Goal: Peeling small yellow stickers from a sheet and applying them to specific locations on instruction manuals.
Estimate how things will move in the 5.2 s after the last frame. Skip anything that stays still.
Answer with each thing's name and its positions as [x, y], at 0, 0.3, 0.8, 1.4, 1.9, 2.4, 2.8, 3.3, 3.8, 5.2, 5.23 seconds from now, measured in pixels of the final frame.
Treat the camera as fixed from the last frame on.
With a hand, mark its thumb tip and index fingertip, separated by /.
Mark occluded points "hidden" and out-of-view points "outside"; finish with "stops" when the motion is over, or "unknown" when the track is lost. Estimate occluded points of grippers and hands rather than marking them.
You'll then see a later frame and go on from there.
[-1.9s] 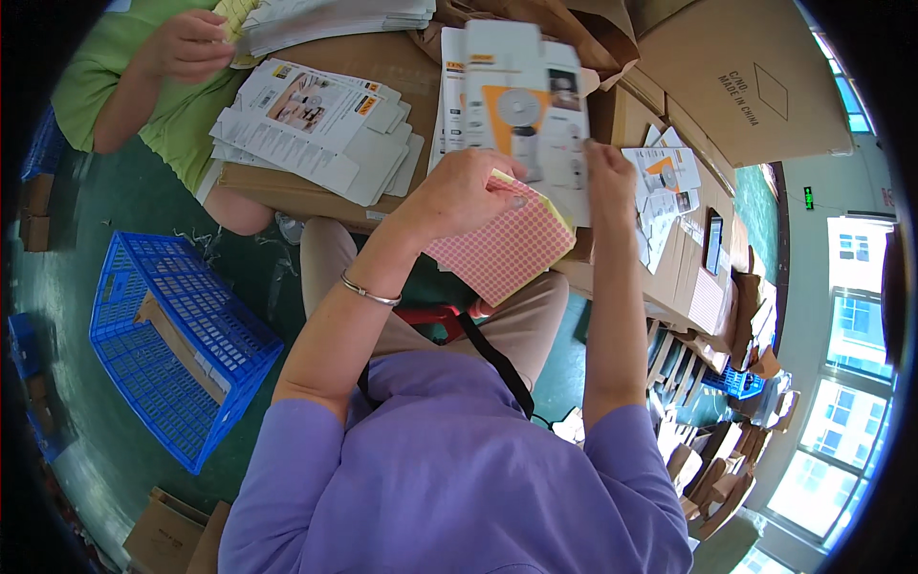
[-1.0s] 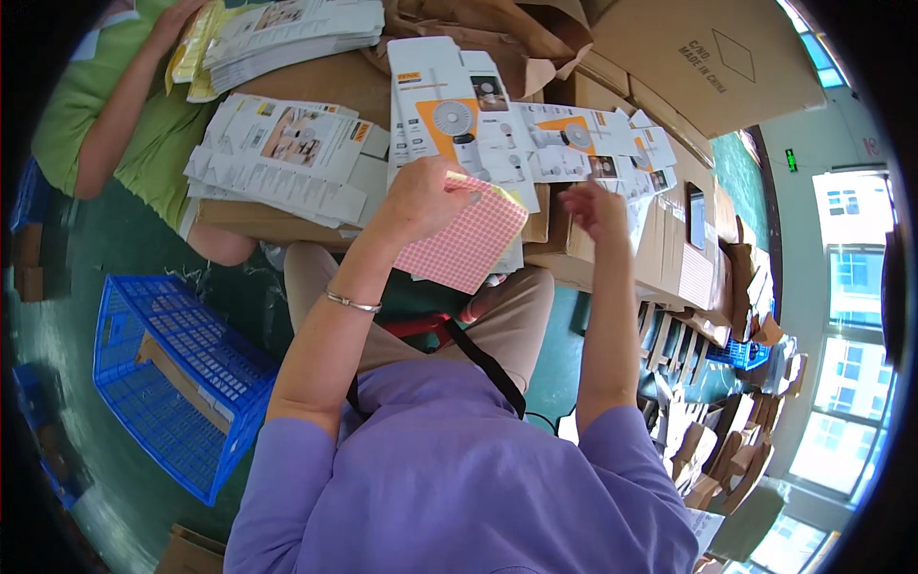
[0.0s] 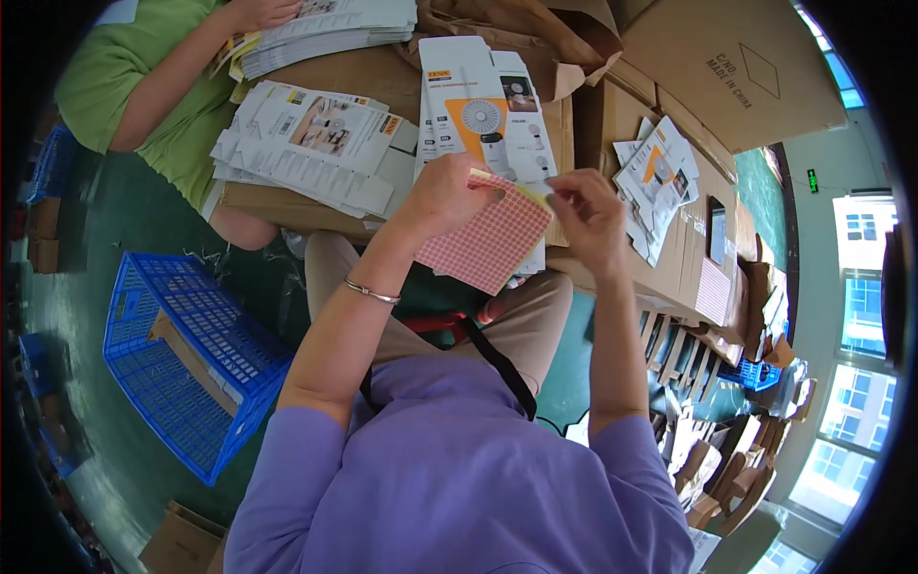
flat white and orange fan box: [483, 122] [483, 122] [483, 122] [483, 122] [483, 122] [483, 122] [488, 124] [590, 113] [654, 173] stops
right hand: [560, 199]/[561, 184] [525, 193]/[529, 184] [524, 193]/[528, 188] [533, 161]/[537, 161] [538, 150]/[541, 149] [535, 153]/[539, 152] [549, 146]/[555, 155] [641, 153]/[633, 152] [529, 188]/[533, 178] [527, 155]/[529, 155] [525, 157]/[528, 156]

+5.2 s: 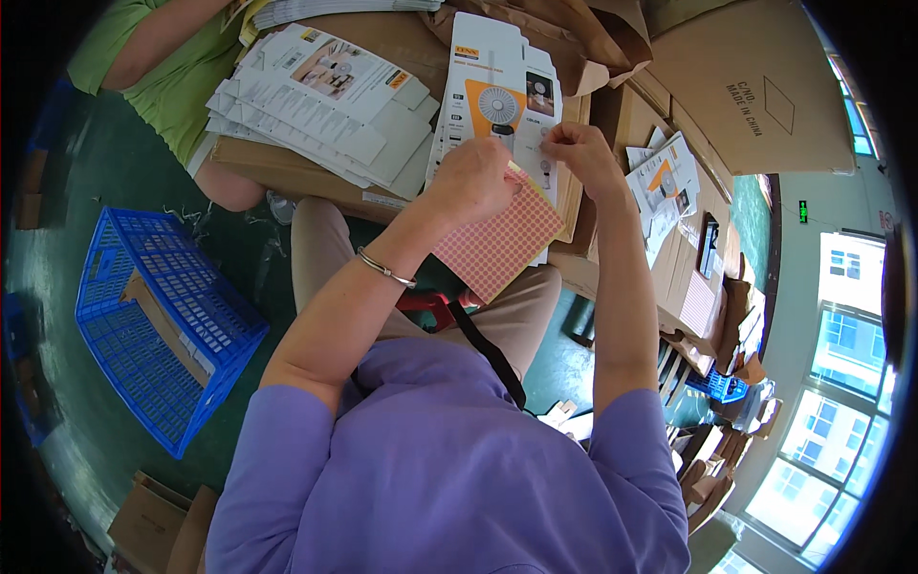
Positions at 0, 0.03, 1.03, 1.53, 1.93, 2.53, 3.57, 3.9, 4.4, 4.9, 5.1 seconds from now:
flat white and orange fan box: [496, 110] [496, 110] [497, 110] [621, 116] [662, 174] stops
right hand: [543, 146]/[544, 146] [541, 146]/[543, 146] [556, 147]/[557, 159] [665, 162]/[656, 158] [579, 166]/[579, 158] [526, 176]/[530, 167] [529, 172]/[535, 166] [528, 173]/[535, 166] [546, 164]/[548, 163] [536, 159]/[539, 159] [535, 161]/[539, 160]

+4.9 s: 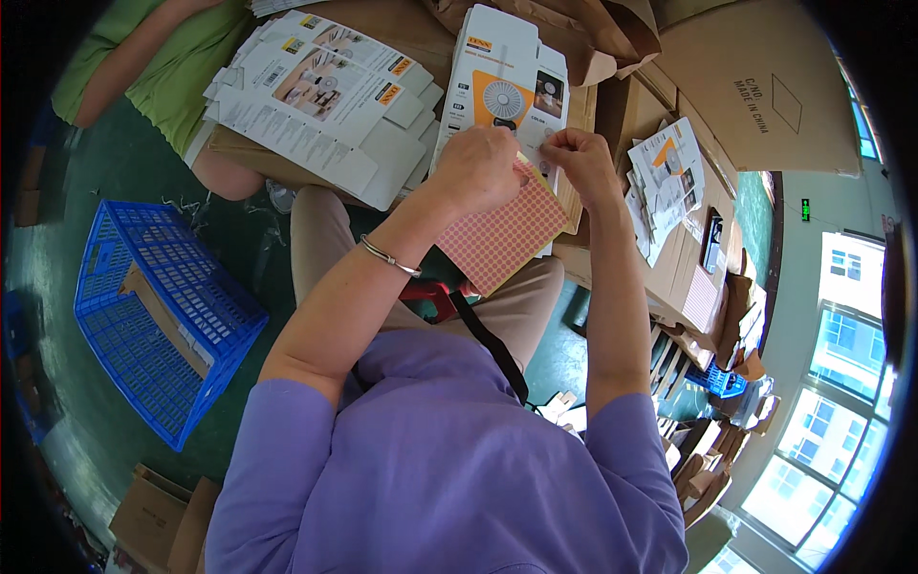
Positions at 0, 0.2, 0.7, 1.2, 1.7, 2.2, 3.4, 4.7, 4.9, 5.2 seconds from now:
flat white and orange fan box: [502, 103] [502, 103] [502, 103] [520, 106] [673, 166] stops
right hand: [541, 149]/[545, 148] [540, 150]/[544, 149] [559, 139]/[559, 150] [566, 133]/[565, 151] [649, 172]/[655, 172] [527, 159]/[533, 153] [540, 158]/[542, 154] [556, 145]/[559, 157] [552, 142]/[561, 159] [572, 136]/[574, 145]

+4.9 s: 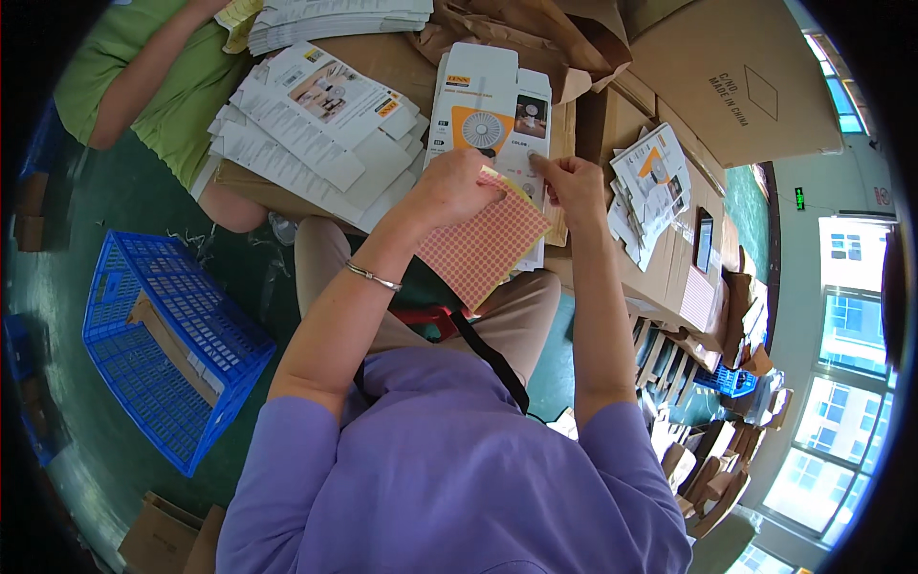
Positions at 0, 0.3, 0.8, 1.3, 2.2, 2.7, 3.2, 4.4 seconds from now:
pink sticker sheet with yellow backing: [480, 240] [486, 237] [486, 231] [482, 241] [484, 248] [485, 249] [481, 245] [492, 214]
flat white and orange fan box: [485, 135] [499, 131] [650, 170] stops
flat white and orange fan box: hidden hidden [499, 134] [499, 134] [499, 134] [499, 134] [499, 134] [695, 189]
left hand: [498, 195]/[488, 184] [503, 194]/[492, 182] [501, 189]/[488, 182] [500, 192]/[481, 184] [501, 198]/[508, 179] [501, 196]/[508, 179] [500, 194]/[506, 177] [498, 173]/[497, 164]
right hand: [533, 159]/[543, 175] [552, 152]/[555, 161] [600, 179]/[606, 170] [505, 179]/[510, 169] [545, 164]/[546, 164] [543, 166]/[547, 166] [555, 160]/[558, 173] [547, 197]/[571, 171]

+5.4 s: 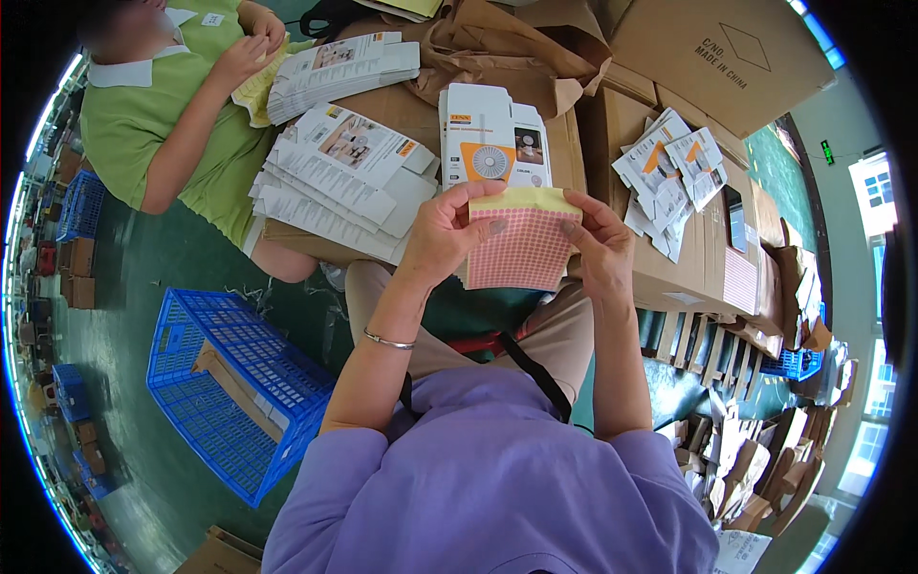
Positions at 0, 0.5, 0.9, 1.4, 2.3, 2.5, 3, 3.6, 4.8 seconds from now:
pink sticker sheet with yellow backing: [521, 241] [520, 260] [523, 263] [524, 265] [519, 265] [511, 258] [511, 260] [509, 236] [506, 244]
left hand: [503, 219]/[502, 186] [500, 232]/[504, 198] [503, 249]/[504, 222] [509, 242]/[504, 226] [512, 234]/[501, 231] [521, 232]/[517, 225] [518, 232]/[517, 227] [523, 206]/[519, 199] [520, 212]/[515, 200]
right hand: [563, 222]/[568, 193] [558, 244]/[561, 207] [558, 249]/[559, 217] [556, 246]/[558, 225] [559, 239]/[558, 237] [555, 236]/[553, 235] [542, 233]/[547, 232] [544, 217]/[547, 211] [553, 209]/[554, 200]

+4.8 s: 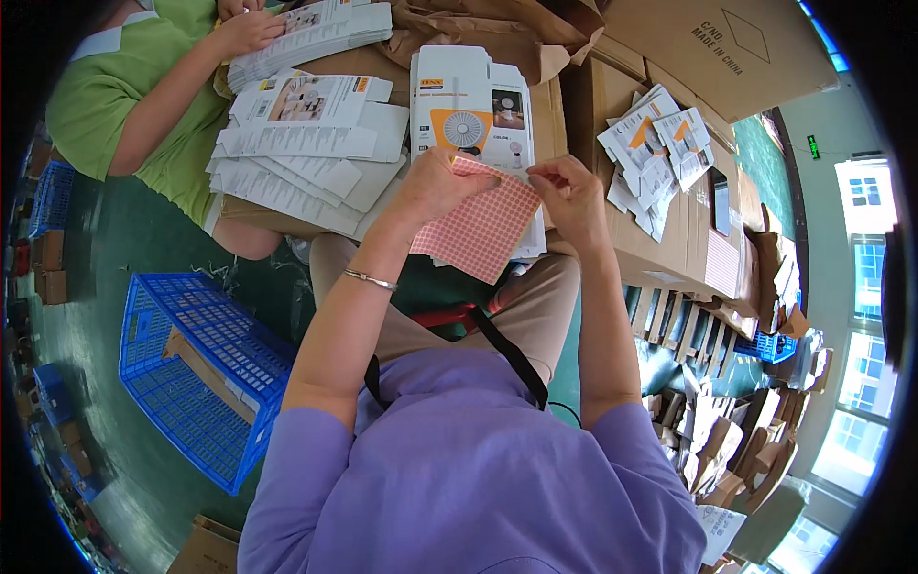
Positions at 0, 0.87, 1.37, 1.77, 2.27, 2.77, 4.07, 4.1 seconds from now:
pink sticker sheet with yellow backing: [478, 218] [476, 225] [476, 225] [472, 238] [475, 236] stops
left hand: [493, 183]/[488, 171] [496, 189]/[485, 181] [494, 190]/[485, 182] [499, 201]/[494, 188] [498, 204]/[498, 192] stops
right hand: [530, 181]/[532, 172] [540, 205]/[546, 197] [548, 198]/[553, 198] [527, 163]/[531, 164] [513, 166]/[517, 164] [510, 166]/[515, 164] [519, 146]/[521, 162] [516, 148]/[518, 164]

